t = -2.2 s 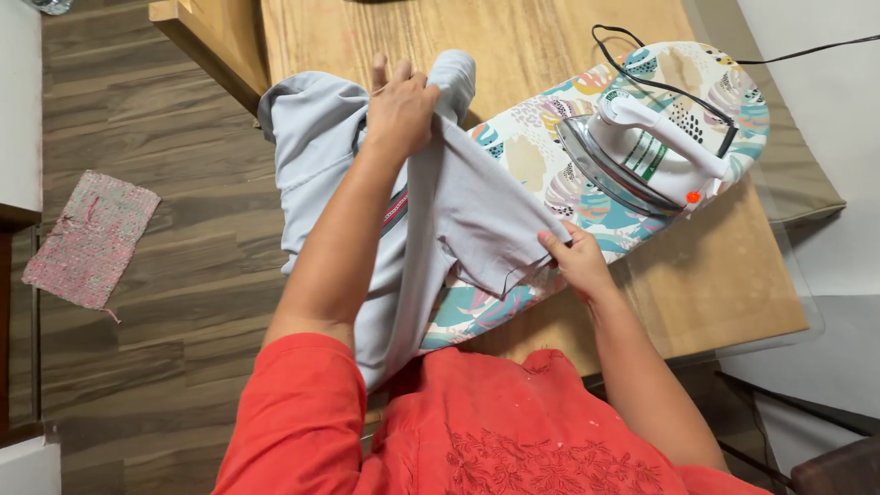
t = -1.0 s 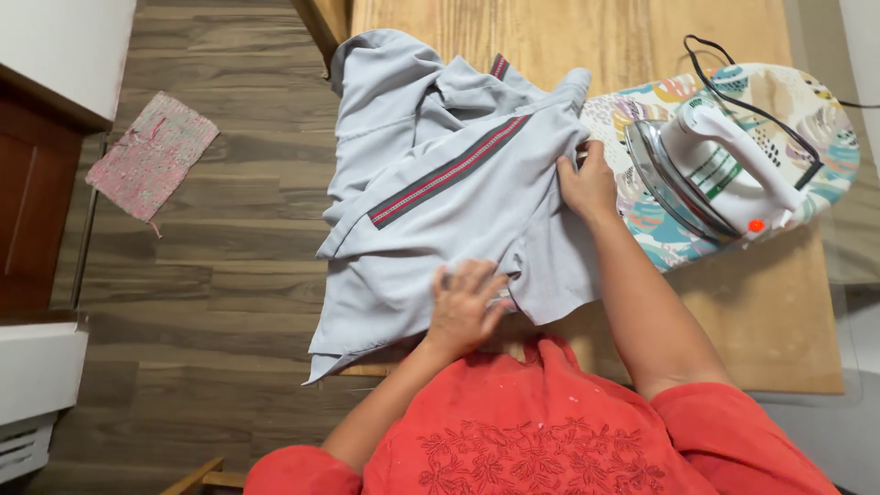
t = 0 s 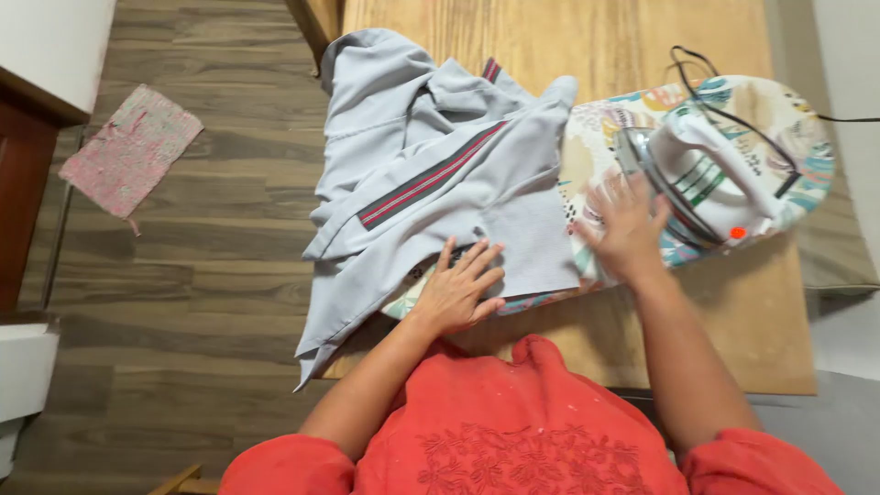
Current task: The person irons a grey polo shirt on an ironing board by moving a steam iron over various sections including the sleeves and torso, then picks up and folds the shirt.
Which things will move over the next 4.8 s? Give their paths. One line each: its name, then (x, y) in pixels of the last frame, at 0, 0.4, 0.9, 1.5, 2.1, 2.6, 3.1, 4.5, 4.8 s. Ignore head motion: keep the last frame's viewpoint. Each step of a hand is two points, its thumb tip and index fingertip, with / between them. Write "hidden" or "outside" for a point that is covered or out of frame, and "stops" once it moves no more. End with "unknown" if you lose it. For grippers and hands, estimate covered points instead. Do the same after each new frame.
grey polo shirt: (440, 179) (432, 177) (425, 181) (413, 174) stops
white steam iron: (694, 179) (676, 172) (578, 198) (546, 206) (535, 242) (548, 272) (566, 239) (540, 233) (534, 264)
left hand: (498, 303)/(499, 272) (477, 296)/(473, 261) (401, 238)/(404, 234) stops
right hand: (576, 226)/(594, 186) (680, 119)/(695, 143) (553, 186)/(582, 178) (521, 202)/(554, 193) (515, 240)/(545, 228) (527, 271)/(564, 266) (536, 215)/(571, 217) (515, 226)/(536, 212) (514, 263)/(543, 253)

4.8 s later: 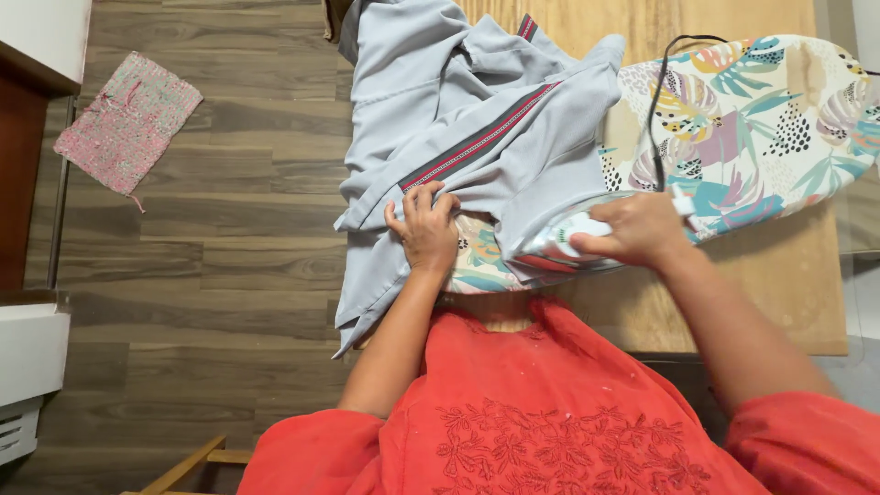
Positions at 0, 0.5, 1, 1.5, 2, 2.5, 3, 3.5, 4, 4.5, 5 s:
grey polo shirt: (470, 144) (470, 140) (473, 142) (476, 144) (473, 150) (493, 191) (479, 173) (475, 180) (477, 161) (489, 209) (480, 191)
white steam iron: (591, 237) (599, 249) (595, 205) (676, 167) (723, 144) stops
left hand: (449, 208)/(455, 207) (450, 210)/(456, 208) (450, 211)/(455, 209) (474, 224)/(479, 213) (540, 256)/(541, 249) (517, 274)/(513, 262) (356, 221)/(324, 203) (343, 220)/(338, 221) (406, 306)/(394, 279) (431, 357)/(446, 347) (509, 311)/(510, 294)
right hand: (577, 235)/(603, 225) (577, 267)/(613, 249) (569, 207)/(600, 196) (659, 130)/(690, 129) (704, 113)/(740, 101) (628, 232)/(628, 211) (659, 199)/(666, 196) (649, 230)/(662, 228) (658, 236)/(665, 214) (711, 231)/(697, 227) (519, 300)/(511, 256)

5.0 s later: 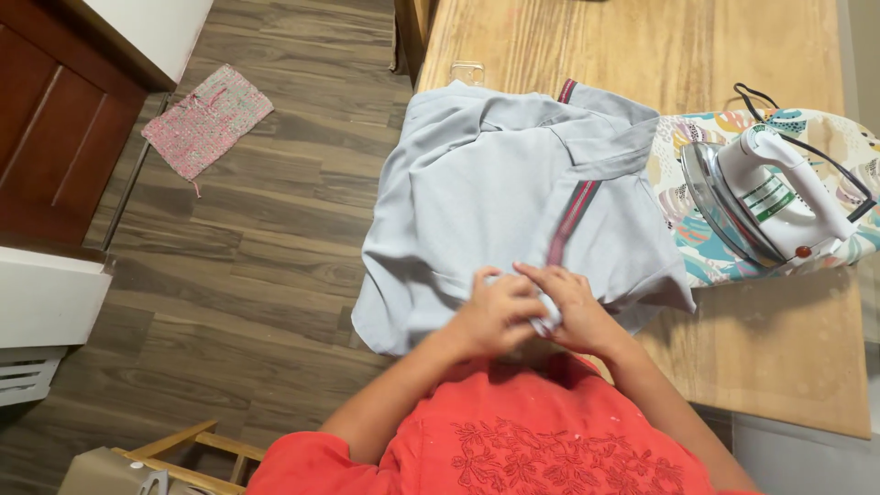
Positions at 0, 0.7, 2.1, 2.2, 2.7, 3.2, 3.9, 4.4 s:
grey polo shirt: (516, 213) (528, 241) (561, 96) (503, 206) (543, 232) (521, 224) (488, 203) (494, 213)
white steam iron: (760, 199) (760, 199) (760, 199) (760, 199) (754, 190) (827, 184) (605, 233) (669, 254)
left hand: (527, 325)/(530, 309) (387, 284)/(370, 282) (397, 228)/(361, 209) (518, 332)/(497, 313) (536, 365)/(505, 352) (545, 288)/(536, 255) (434, 157)/(413, 137) (434, 128)/(430, 135)
right hand: (539, 320)/(536, 277) (687, 384)/(663, 379) outside (731, 77)/(743, 66) (743, 153)/(787, 139) (849, 144)/(879, 142) (585, 226)/(612, 206) (651, 227)/(686, 223)

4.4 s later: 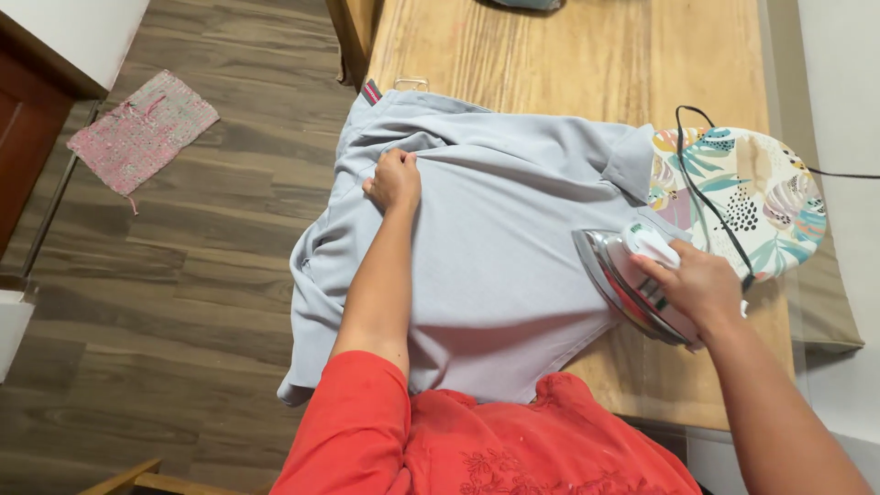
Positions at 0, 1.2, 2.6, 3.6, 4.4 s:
grey polo shirt: (474, 241) (510, 243) (471, 236) (472, 241) (511, 240)
white steam iron: (643, 282) (673, 271) (540, 227) (543, 268) (763, 282)
left hand: (414, 157)/(408, 163) (543, 97)/(541, 99) (378, 205)/(367, 199) (379, 209)/(367, 194) (546, 263)/(535, 230)
right hand: (629, 259)/(659, 253) (663, 245)/(693, 252) (518, 197)/(553, 199) (527, 235)/(562, 236) (753, 239)/(783, 249)

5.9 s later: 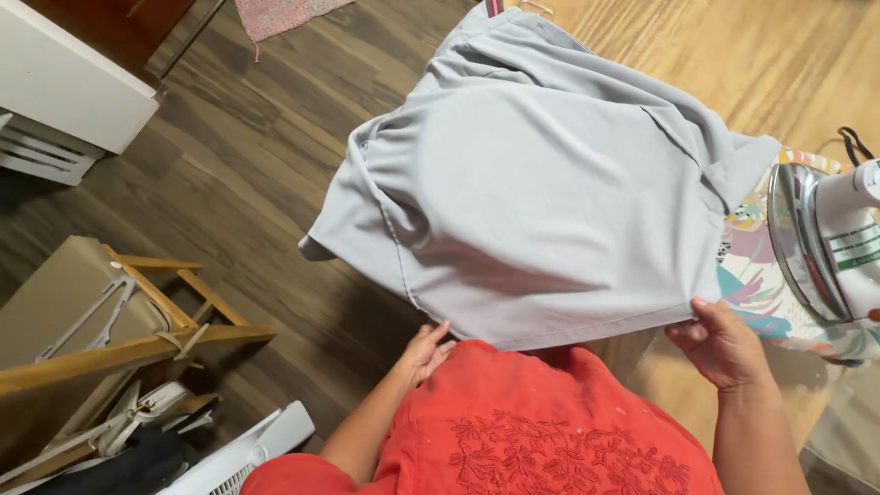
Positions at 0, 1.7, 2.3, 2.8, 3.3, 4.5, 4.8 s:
grey polo shirt: (529, 186) (552, 98) (543, 99) (541, 104) stops
white steam iron: (832, 245) hidden (625, 230) (542, 207) (530, 207) (488, 201) (571, 225)
left hand: (446, 324)/(446, 326) (423, 167)/(395, 148) (418, 169)/(415, 163) (397, 151)/(425, 175) (394, 143)/(412, 157) (398, 189)/(399, 192) (424, 182)/(414, 177)

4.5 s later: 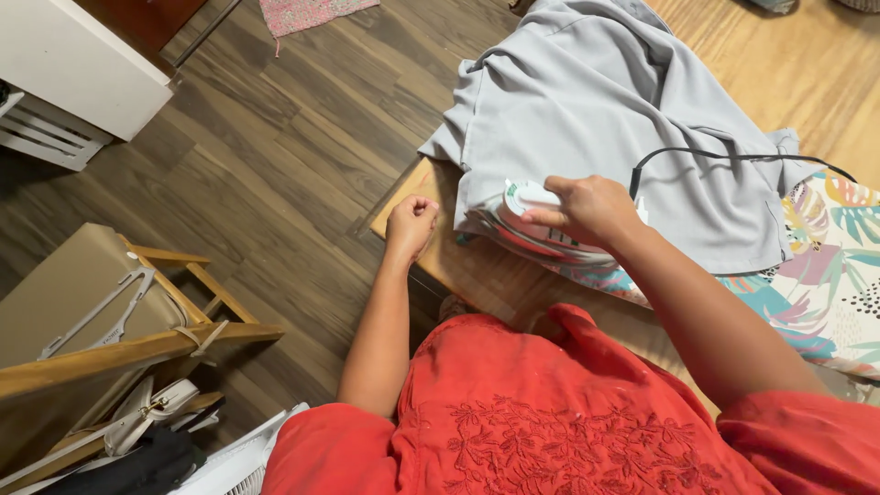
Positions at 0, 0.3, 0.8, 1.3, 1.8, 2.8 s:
grey polo shirt: (612, 138) (606, 135) (601, 113) (598, 110) (605, 119) (732, 161)
white steam iron: (550, 227) (632, 253) (626, 210) (637, 214) (640, 208) (850, 333)
left hand: (438, 206)/(437, 209) (465, 200)/(450, 194) (476, 205)/(462, 199) (477, 203)/(465, 198) (477, 199)/(463, 193) (614, 235)/(615, 203)
right hand: (526, 219)/(561, 204) (615, 227)/(648, 223) (613, 170)/(629, 136) (614, 177)/(605, 144) (619, 174)/(603, 155) (871, 300)/outside

